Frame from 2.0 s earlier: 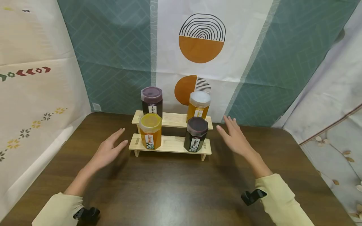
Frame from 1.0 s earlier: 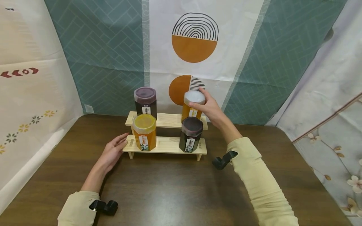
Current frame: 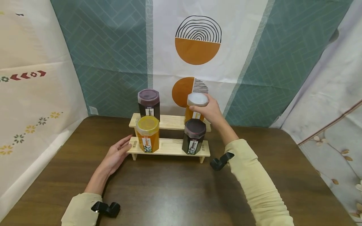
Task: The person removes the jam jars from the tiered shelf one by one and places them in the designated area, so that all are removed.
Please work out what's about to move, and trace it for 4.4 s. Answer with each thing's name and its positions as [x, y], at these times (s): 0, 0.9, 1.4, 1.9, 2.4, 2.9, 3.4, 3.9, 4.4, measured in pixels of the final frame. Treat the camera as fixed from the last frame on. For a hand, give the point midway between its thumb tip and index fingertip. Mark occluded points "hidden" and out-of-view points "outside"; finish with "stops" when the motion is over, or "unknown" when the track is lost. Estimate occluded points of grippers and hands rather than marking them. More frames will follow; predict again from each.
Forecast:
white-lidded amber jam jar: [196, 108] [210, 105] [221, 107] [224, 116] [220, 128] [219, 131] [216, 129] stops
right hand: [193, 100] [209, 94] [220, 95] [222, 107] [220, 121] [219, 124] [219, 105] [195, 92] [163, 91]

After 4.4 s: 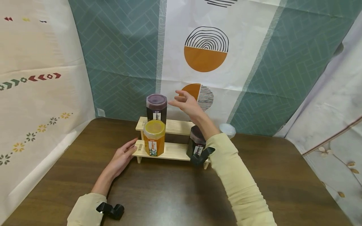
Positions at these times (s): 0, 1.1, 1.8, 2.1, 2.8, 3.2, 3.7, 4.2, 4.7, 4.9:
purple-lidded dark jam jar: [157, 109] [158, 109] [174, 98] [190, 99] [224, 104] [239, 109] [254, 115] [251, 128] [249, 138] [248, 138]
right hand: [171, 96] [154, 102] [170, 87] [185, 88] [219, 94] [234, 100] [248, 107] [248, 123] [244, 134] [243, 136]

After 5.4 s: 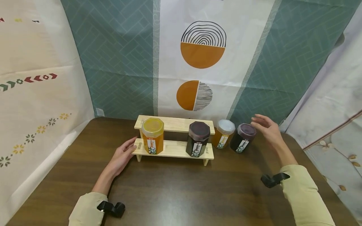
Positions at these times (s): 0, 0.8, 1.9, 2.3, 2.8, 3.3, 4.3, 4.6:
black jam jar: [198, 139] [198, 139] [198, 139] [199, 141] [210, 143] [222, 143] [228, 151] [227, 152]
right hand: [251, 120] [217, 121] [195, 131] [195, 133] [207, 134] [220, 134] [227, 144] [226, 145]

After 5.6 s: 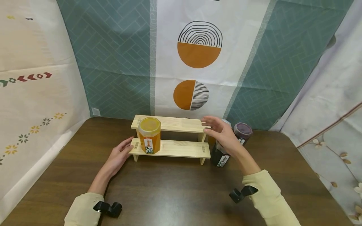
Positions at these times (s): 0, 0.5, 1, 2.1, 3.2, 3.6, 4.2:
yellow-lidded orange jam jar: [150, 136] [150, 136] [150, 135] [160, 138] [205, 126] [223, 125] [240, 128]
right hand: [202, 124] [165, 125] [148, 123] [154, 128] [203, 112] [220, 111] [238, 115]

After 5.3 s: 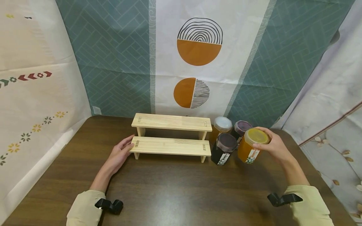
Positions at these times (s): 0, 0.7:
yellow-lidded orange jam jar: [252, 146] [246, 153]
right hand: [252, 138] [247, 147]

